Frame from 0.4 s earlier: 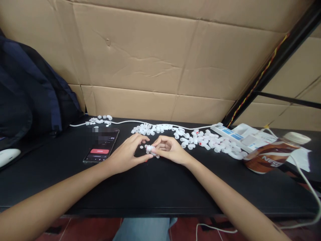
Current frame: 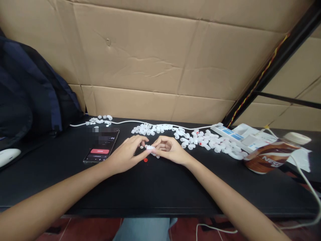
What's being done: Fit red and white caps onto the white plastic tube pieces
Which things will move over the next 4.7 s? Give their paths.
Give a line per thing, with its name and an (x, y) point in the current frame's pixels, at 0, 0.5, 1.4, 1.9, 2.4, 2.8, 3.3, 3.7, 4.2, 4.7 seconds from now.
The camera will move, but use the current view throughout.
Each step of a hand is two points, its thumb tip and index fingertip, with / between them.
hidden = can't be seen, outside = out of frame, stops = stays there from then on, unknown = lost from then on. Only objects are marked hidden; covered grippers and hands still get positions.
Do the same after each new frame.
white plastic tube assembly: (150, 148) (150, 148) (177, 134) (196, 133) hidden hidden hidden hidden hidden hidden
left hand: (149, 151)/(148, 147) (149, 151)/(148, 151) (148, 153)/(150, 143) (140, 139)/(141, 141) (145, 134)/(145, 137) (151, 170)/(152, 170) (147, 163)/(148, 165) (152, 168)/(155, 170) stops
right hand: (154, 152)/(155, 149) (153, 152)/(154, 149) (176, 134)/(177, 132) (197, 130)/(199, 130) (188, 129)/(190, 131) (185, 130)/(186, 133) (181, 131)/(183, 134) stops

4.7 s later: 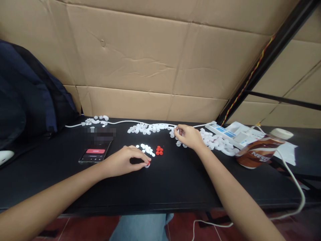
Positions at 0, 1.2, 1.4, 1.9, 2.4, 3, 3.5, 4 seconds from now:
left hand: (147, 165)/(150, 165) (149, 166)/(149, 167) (148, 165)/(149, 167) (147, 164)/(147, 167) (148, 161)/(147, 165) (141, 161)/(147, 162) (146, 168)/(147, 170) (147, 167)/(147, 168)

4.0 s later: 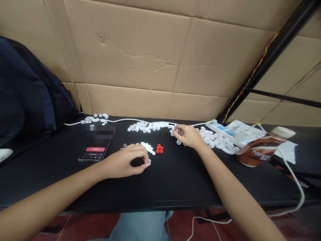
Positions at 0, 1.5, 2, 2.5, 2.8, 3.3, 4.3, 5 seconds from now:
clear plastic ring: hidden hidden hidden hidden (133, 146) (137, 144) (147, 166) hidden
left hand: (147, 165)/(148, 166) (141, 154)/(143, 154) (148, 167)/(153, 166) (132, 147)/(133, 145) (134, 147)/(134, 149) (136, 147)/(139, 148) (146, 169)/(150, 171) (147, 170)/(150, 167)
right hand: (175, 131)/(176, 134) (175, 132)/(176, 134) (175, 132)/(175, 134) (175, 132)/(175, 134) (175, 132)/(175, 134) (174, 132)/(175, 134) (173, 133)/(173, 135) (162, 133)/(160, 133)

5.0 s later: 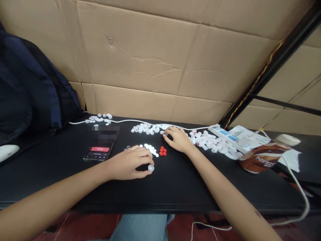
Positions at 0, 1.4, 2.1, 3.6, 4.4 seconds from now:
white plastic tube socket: (151, 168) (147, 150) (147, 151) (147, 151) (147, 147)
white plastic tube piece: (165, 134) (152, 150) (153, 151) (152, 151) (153, 147)
left hand: (151, 171)/(154, 169) (147, 153)/(149, 150) (148, 155)/(149, 151) (149, 154)/(149, 149) (149, 150)/(149, 146)
right hand: (165, 135)/(164, 135) (153, 154)/(153, 153) (152, 155)/(152, 152) (153, 158)/(154, 151) (153, 152)/(155, 148)

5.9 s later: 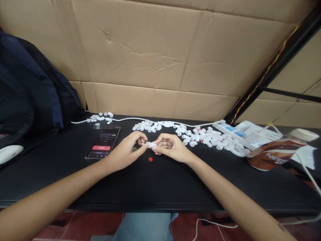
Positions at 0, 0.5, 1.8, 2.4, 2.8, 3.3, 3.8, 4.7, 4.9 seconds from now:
white plastic tube socket: (150, 145) (152, 145) (154, 143) (203, 129) (198, 128) hidden hidden hidden hidden
small red cap: (150, 159) (150, 159) (150, 159) (151, 159) (151, 163) (151, 167) (151, 167) hidden hidden
white plastic tube piece: (154, 145) (155, 145) (157, 143) (205, 128) (200, 129) hidden hidden hidden hidden
white plastic tube socket: hidden hidden hidden hidden hidden hidden (143, 130) (154, 157) (154, 157)
left hand: (148, 144)/(147, 143) (149, 146)/(148, 146) (151, 154)/(152, 144) (151, 161)/(154, 158) (151, 165)/(153, 164) (141, 137)/(144, 136) (144, 132)/(144, 133) (153, 161)/(155, 164) (154, 156)/(156, 159)
right hand: (154, 150)/(155, 147) (155, 150)/(155, 146) (158, 145)/(159, 145) (205, 127)/(206, 126) (196, 125)/(197, 126) (170, 138)/(169, 139) stops

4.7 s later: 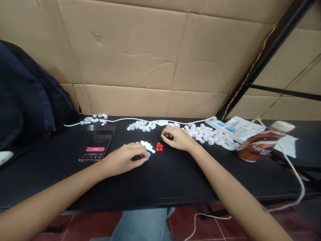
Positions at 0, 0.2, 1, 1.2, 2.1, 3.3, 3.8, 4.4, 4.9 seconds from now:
small white cap: hidden hidden hidden (143, 143) (146, 156) stops
left hand: (147, 159)/(149, 162) (147, 155)/(150, 157) (146, 159)/(147, 160) (141, 153)/(144, 149) (146, 159)/(149, 159) (145, 158)/(149, 159) (146, 161)/(151, 157) stops
right hand: (164, 136)/(164, 139) (164, 136)/(164, 139) (164, 137)/(164, 139) (164, 137)/(164, 139) (164, 137)/(164, 139) (164, 137)/(164, 139) (163, 136)/(160, 136) (160, 133)/(157, 132) (161, 134)/(166, 136)

